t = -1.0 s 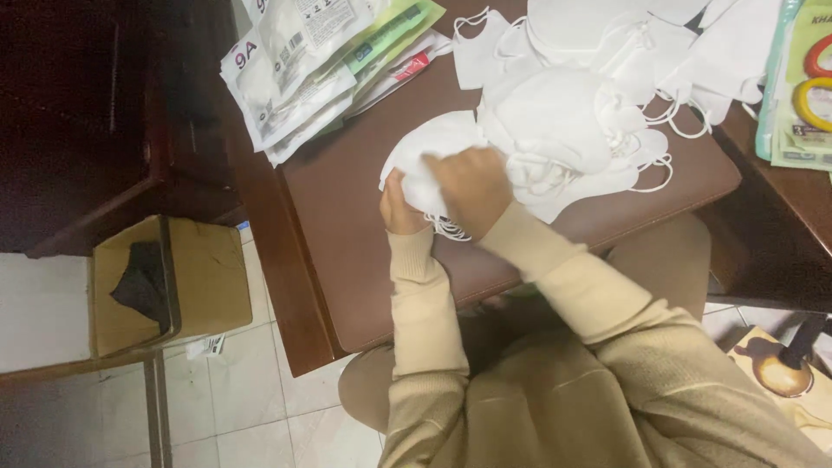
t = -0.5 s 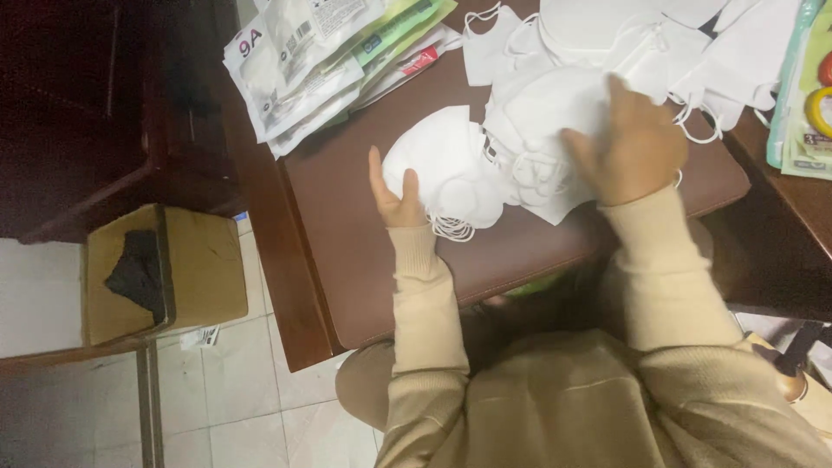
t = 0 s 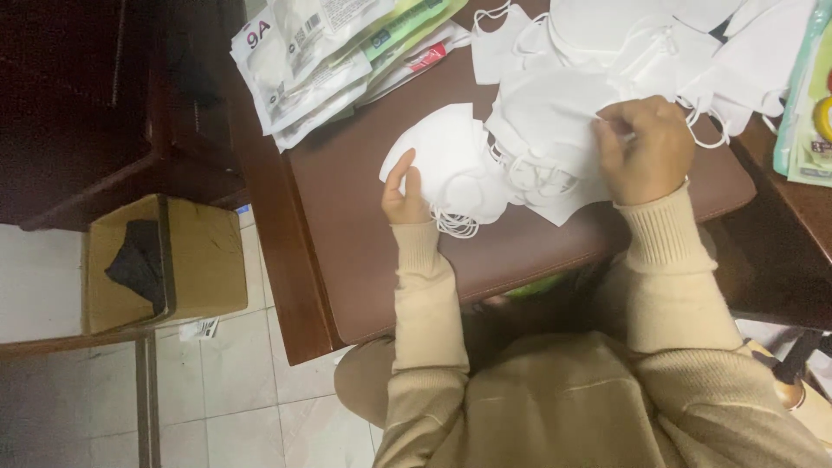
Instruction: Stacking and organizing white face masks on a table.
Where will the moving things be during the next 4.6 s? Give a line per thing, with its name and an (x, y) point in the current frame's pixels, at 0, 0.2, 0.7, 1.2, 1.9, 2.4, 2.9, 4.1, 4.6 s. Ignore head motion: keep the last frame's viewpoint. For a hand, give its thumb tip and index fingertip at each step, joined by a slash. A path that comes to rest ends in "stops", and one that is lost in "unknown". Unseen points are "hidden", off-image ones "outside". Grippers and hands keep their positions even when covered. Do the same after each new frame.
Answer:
stack of white face masks: (445, 164) (443, 163) (449, 164) (444, 165) (437, 156) (389, 173) (390, 172) (386, 168) (410, 157)
white folded face mask: (556, 114) (538, 75) (453, 157) (448, 157) hidden hidden hidden hidden hidden
white folded face mask: hidden hidden (549, 108) (550, 116) (453, 147) hidden hidden hidden hidden
left hand: (412, 170)/(411, 154) (408, 158)/(412, 150) (420, 164)/(399, 147) (415, 167)/(411, 156) (413, 160)/(406, 149) (363, 180)/(343, 169) (362, 178)/(354, 165) (360, 181)/(348, 172) (376, 167)/(378, 159)
right hand: (599, 119)/(605, 120) (587, 113)/(591, 109) (532, 157)/(537, 134) (569, 154)/(591, 109) (502, 160)/(500, 146) (459, 215)/(450, 164) (475, 179)/(466, 172) (484, 177)/(485, 175) (442, 194)/(434, 177)

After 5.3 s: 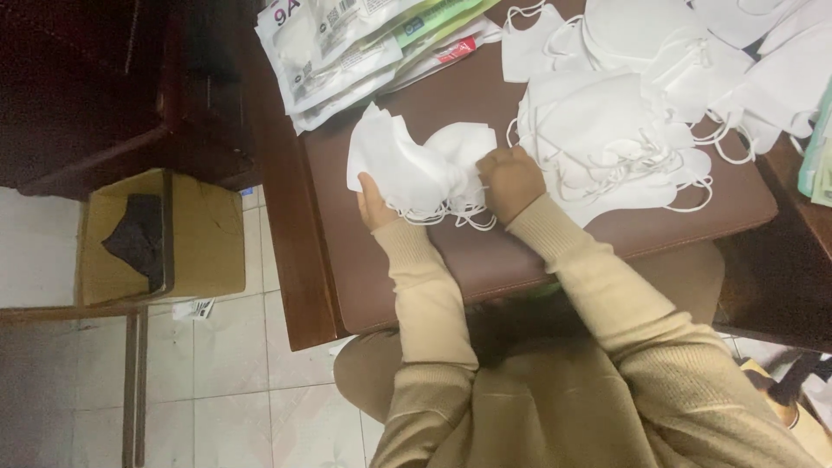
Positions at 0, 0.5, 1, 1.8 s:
stack of white face masks: (397, 162) (419, 155) (419, 158) (392, 163)
white folded face mask: (462, 153) (492, 84) (427, 150) hidden
white folded face mask: hidden (474, 159) (471, 152) (494, 114)
left hand: (361, 168)/(371, 168) (392, 162)/(350, 159) (390, 161)/(376, 157) (356, 177)/(352, 180)
right hand: (484, 177)/(484, 170) (497, 142)/(492, 145) (483, 181)/(465, 141) (519, 137)/(513, 110)

